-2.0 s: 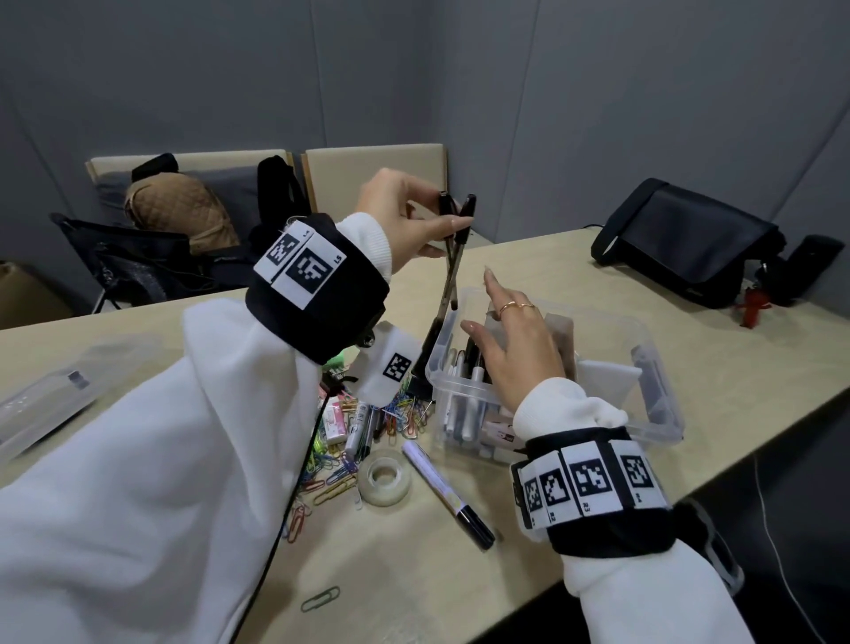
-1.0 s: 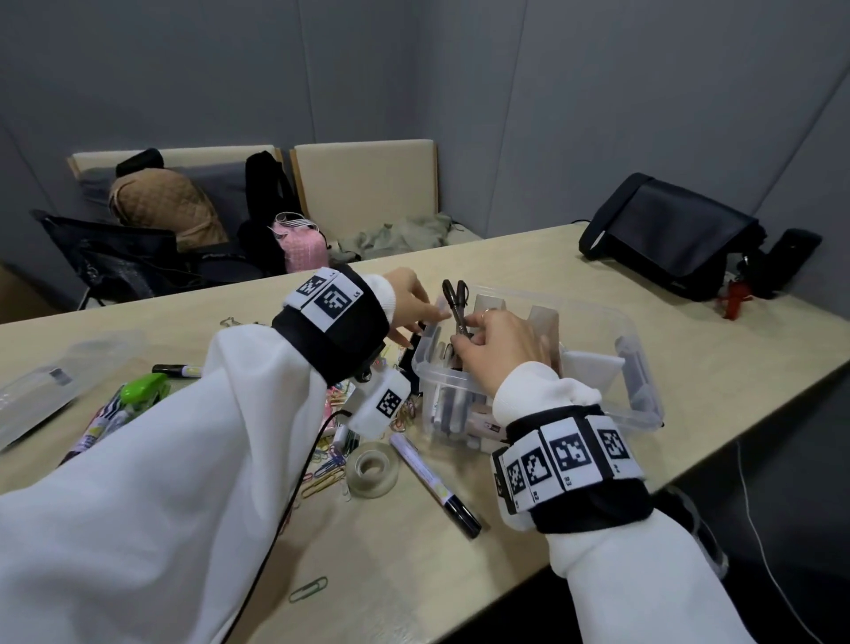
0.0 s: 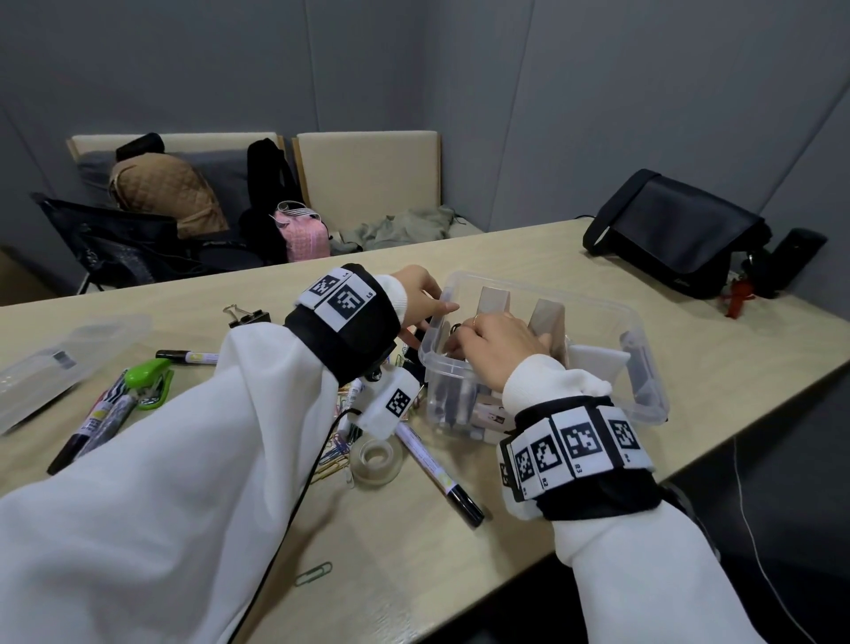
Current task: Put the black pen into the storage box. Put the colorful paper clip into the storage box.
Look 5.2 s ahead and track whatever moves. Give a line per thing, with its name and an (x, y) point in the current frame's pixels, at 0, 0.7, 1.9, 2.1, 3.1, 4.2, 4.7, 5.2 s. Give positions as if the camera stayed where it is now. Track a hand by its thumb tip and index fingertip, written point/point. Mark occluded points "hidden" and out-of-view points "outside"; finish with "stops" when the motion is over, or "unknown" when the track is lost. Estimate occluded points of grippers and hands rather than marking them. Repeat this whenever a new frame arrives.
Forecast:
white marker with black cap: (440, 475) (440, 475) (456, 475) (434, 465) (452, 297) hidden (459, 377) (459, 377)
left hand: (458, 302)/(443, 303) (395, 306)/(404, 310) (412, 451)/(417, 434) (403, 431)/(408, 415) (433, 288)/(429, 276) (488, 354)/(482, 362) (354, 335)/(364, 334) (177, 345)/(184, 349)
right hand: (470, 325)/(459, 357) (448, 330)/(464, 383) (444, 325)/(457, 366) (438, 325)/(456, 357) (499, 287)/(494, 277) (506, 295)/(512, 283) (497, 312)/(494, 301) (348, 324)/(326, 329)

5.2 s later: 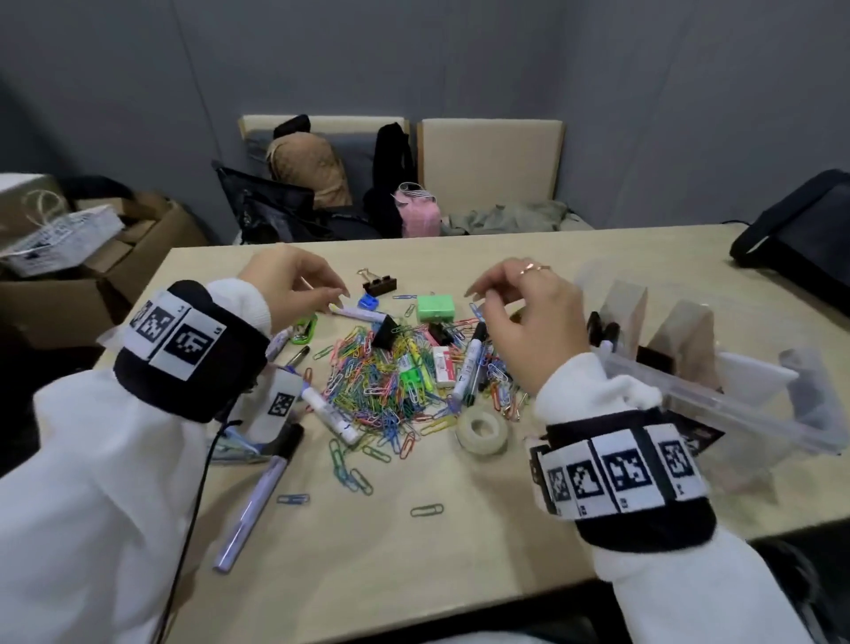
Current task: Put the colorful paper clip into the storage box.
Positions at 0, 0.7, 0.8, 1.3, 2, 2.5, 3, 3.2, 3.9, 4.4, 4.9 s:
bunch of colorful paper clips: hidden hidden hidden (366, 339) (500, 278) (737, 289) (756, 324) (758, 324) (781, 385) hidden hidden
bunch of colorful paper clips: hidden hidden hidden (405, 345) (560, 296) (798, 358) hidden hidden hidden hidden hidden
left hand: (342, 290)/(346, 295) (363, 378)/(369, 346) (364, 378)/(372, 351) (361, 341)/(363, 332) (489, 292)/(489, 275) (725, 300)/(725, 286) (743, 332)/(751, 318) (743, 330)/(752, 318) (768, 389)/(776, 378) (768, 415)/(793, 419) (731, 350)/(757, 356)
right hand: (496, 291)/(476, 293) (380, 427)/(393, 376) (378, 419)/(394, 379) (404, 350)/(402, 349) (570, 294)/(568, 287) (810, 357)/(814, 350) (765, 396)/(738, 400) (750, 398)/(736, 402) outside/(846, 367) (846, 357)/(843, 356) (795, 343)/(792, 353)

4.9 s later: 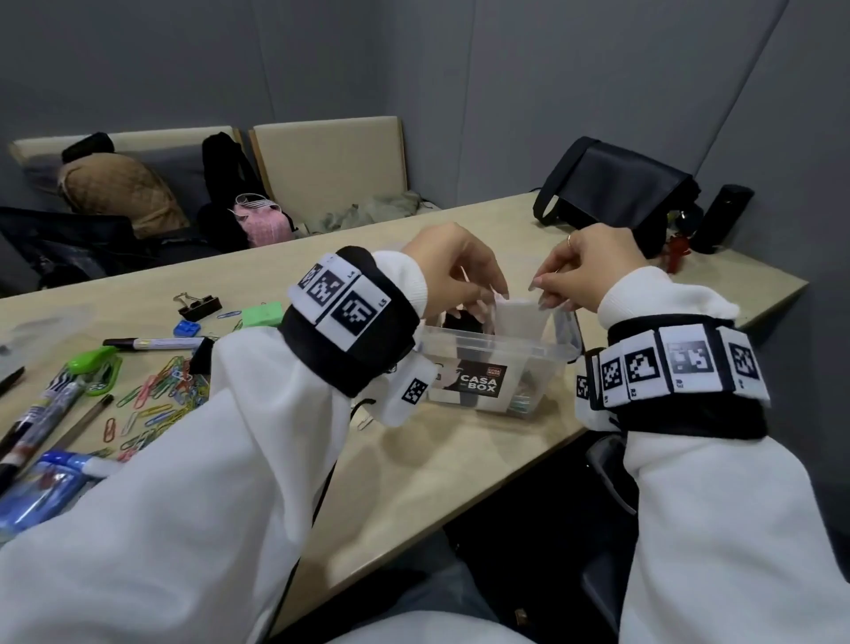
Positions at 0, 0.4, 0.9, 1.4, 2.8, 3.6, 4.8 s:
bunch of colorful paper clips: hidden hidden hidden hidden (171, 373) (399, 231) (519, 322)
bunch of colorful paper clips: hidden hidden hidden hidden (217, 388) (482, 263) (534, 308)
left hand: (484, 296)/(502, 296) (334, 318)/(348, 317) (151, 376)/(163, 369) (166, 439)/(159, 410) (164, 369)/(158, 361) (394, 230)/(383, 218) (522, 317)/(521, 307)
right hand: (537, 280)/(536, 288) (405, 308)/(406, 313) (275, 345)/(261, 347) (204, 437)/(197, 416) (232, 376)/(224, 375) (496, 266)/(495, 258) (536, 316)/(544, 312)

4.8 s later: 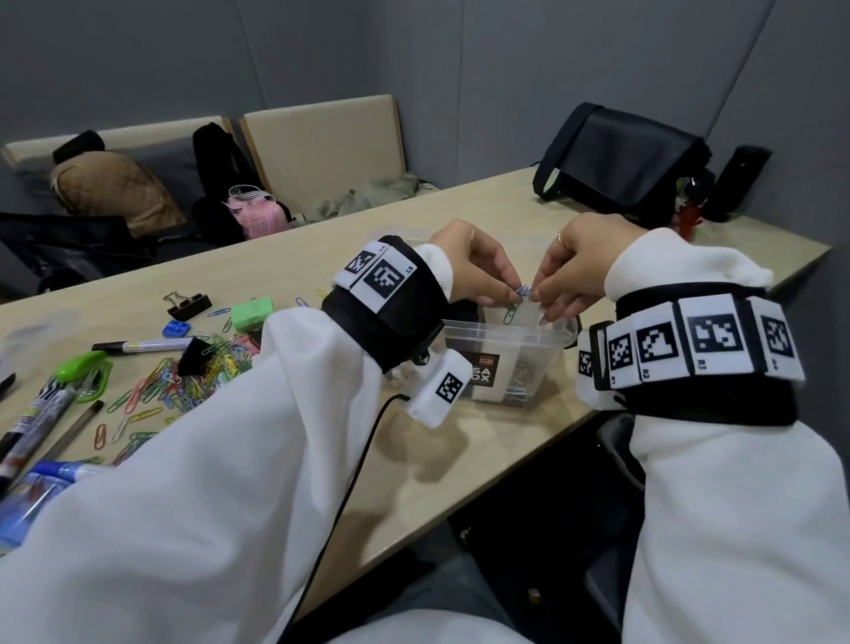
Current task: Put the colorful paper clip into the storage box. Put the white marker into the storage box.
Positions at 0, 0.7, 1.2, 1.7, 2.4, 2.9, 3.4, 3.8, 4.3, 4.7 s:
white marker with black cap: (276, 380) (276, 380) (276, 380) (276, 380) (276, 380) (270, 360) (262, 339) (255, 319) (398, 237) (399, 250)
white marker with black cap: (143, 347) (143, 347) (143, 347) (143, 347) (157, 345) (166, 345) (174, 305) (180, 273) (188, 232) (271, 206)
left hand: (516, 302)/(515, 292) (510, 303)/(518, 293) (499, 307)/(513, 302) (517, 308)/(519, 303) (297, 288)/(284, 300) (159, 333)/(164, 324) unknown
right hand: (531, 301)/(541, 296) (540, 301)/(535, 301) (538, 300)/(532, 298) (534, 293)/(532, 295) (328, 280)/(363, 310) (276, 387)/(283, 370) (274, 380)/(285, 368) (279, 292)/(261, 292) (404, 198)/(413, 203) (432, 233)/(404, 233)

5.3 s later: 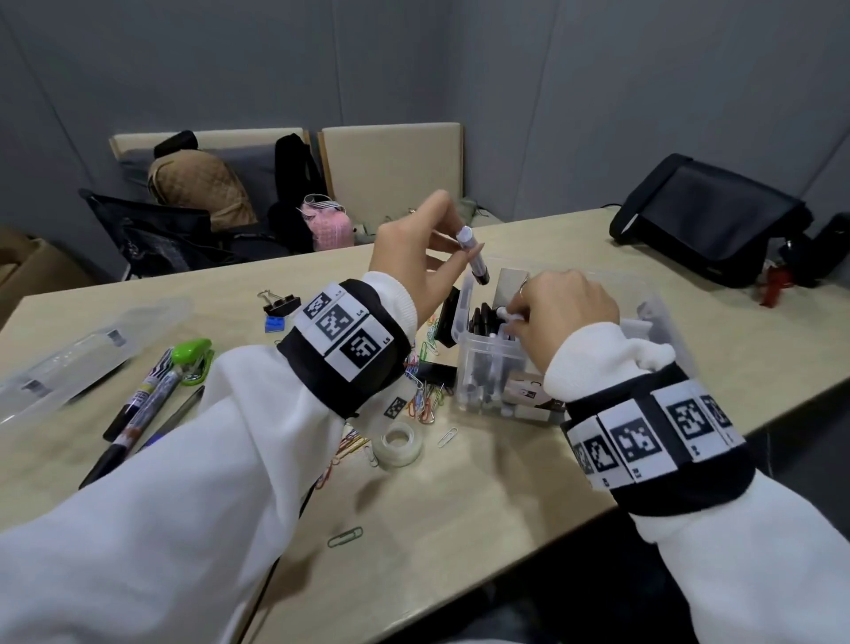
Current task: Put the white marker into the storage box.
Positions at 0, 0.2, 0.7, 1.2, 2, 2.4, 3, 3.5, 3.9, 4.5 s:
white marker with black cap: (507, 316) (503, 323) (509, 336) hidden hidden hidden hidden hidden hidden hidden
white marker with black cap: (473, 255) (477, 267) (493, 299) (495, 331) (498, 336) (499, 338) (499, 345) (498, 344) (500, 344) hidden
left hand: (474, 241)/(455, 239) (480, 254)/(461, 253) (497, 298)/(491, 287) (486, 312)/(508, 322) (481, 314)/(488, 314) (485, 315)/(473, 320) (494, 321)/(468, 334) (490, 319)/(458, 331) (489, 323)/(461, 333) (488, 322)/(446, 331)
right hand: (519, 309)/(511, 305) (502, 318)/(499, 318) (549, 269)/(536, 297) (553, 273)/(546, 299) (531, 298)/(525, 304) (533, 301)/(520, 306) stops

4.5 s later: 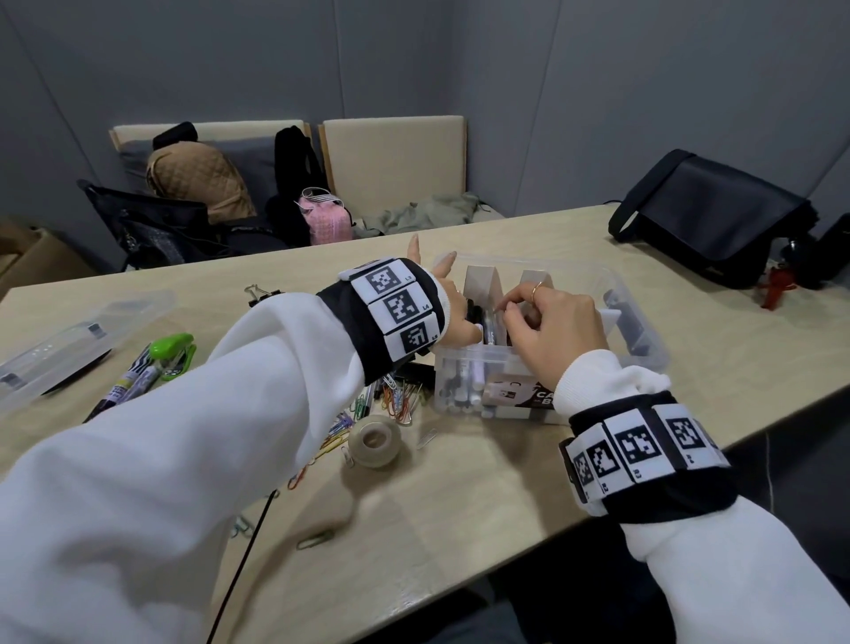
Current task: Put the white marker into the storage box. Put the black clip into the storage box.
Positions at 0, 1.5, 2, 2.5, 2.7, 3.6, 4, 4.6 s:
black binder clip: (420, 375) (420, 375) (420, 375) (412, 369) (392, 331) (538, 279) (608, 277) hidden
left hand: (470, 321)/(429, 330) (443, 323)/(472, 334) (383, 352)/(380, 340) (405, 373)/(392, 358) (394, 348)/(378, 332) (547, 261)/(533, 267) (575, 324)/(542, 262) (534, 319)/(537, 237)
right hand: (512, 300)/(500, 308) (509, 304)/(496, 310) (512, 301)/(500, 304) (511, 301)/(498, 308) (510, 300)/(499, 307) (580, 248)/(593, 250) (619, 239)/(633, 251) (584, 300)/(594, 296)

